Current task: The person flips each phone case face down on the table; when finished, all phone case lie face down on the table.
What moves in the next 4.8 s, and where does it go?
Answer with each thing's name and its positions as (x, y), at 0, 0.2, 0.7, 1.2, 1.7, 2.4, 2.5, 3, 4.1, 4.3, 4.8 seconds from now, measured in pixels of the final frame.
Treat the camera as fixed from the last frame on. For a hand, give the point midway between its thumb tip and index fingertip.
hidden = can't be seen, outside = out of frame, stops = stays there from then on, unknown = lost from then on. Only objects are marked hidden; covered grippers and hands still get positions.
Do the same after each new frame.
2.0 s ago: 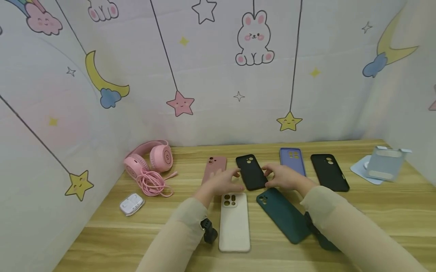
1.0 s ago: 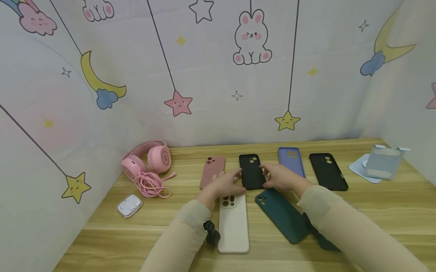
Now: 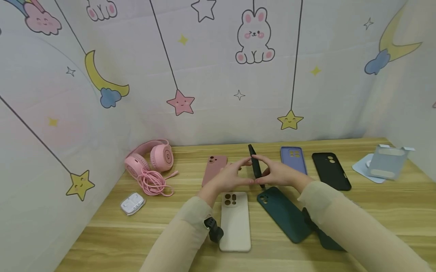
dark teal phone case: (284, 215) (284, 215) (284, 215) (284, 215) (284, 215) (284, 215) (284, 215) (283, 217) (278, 222) stops
left hand: (249, 167) (250, 168) (247, 170) (247, 171) (251, 177) (250, 178) (252, 180) (257, 181) (273, 175) (279, 176) (284, 174)
right hand: (249, 168) (251, 167) (258, 166) (265, 166) (263, 172) (265, 177) (266, 180) (272, 191) (292, 176) (296, 172) (298, 171)

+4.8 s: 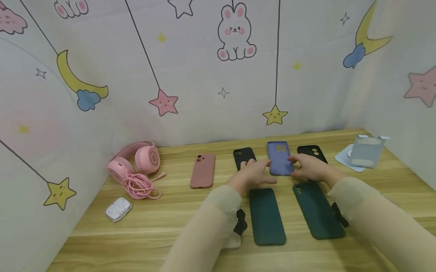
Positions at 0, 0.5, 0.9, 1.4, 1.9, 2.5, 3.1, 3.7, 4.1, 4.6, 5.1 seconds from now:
right hand: (283, 166) (283, 165) (282, 163) (277, 160) (272, 161) (275, 160) (283, 160) (285, 160) (281, 165) (282, 168) (286, 169)

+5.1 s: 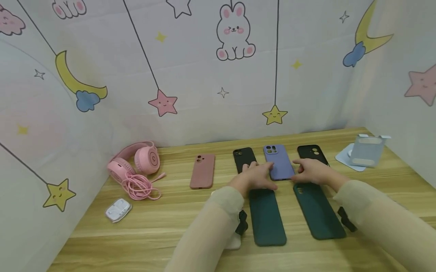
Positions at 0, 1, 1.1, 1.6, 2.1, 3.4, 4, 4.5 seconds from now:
large black phone case: (314, 159) (315, 163) (315, 163) (314, 163) (312, 162) (311, 155) (315, 156) (322, 157)
left hand: (272, 173) (302, 174) (304, 175) (304, 176) (306, 173) (310, 165) (291, 162) (281, 163)
right hand: (286, 169) (317, 168) (318, 168) (317, 168) (312, 166) (304, 161) (309, 160) (319, 159)

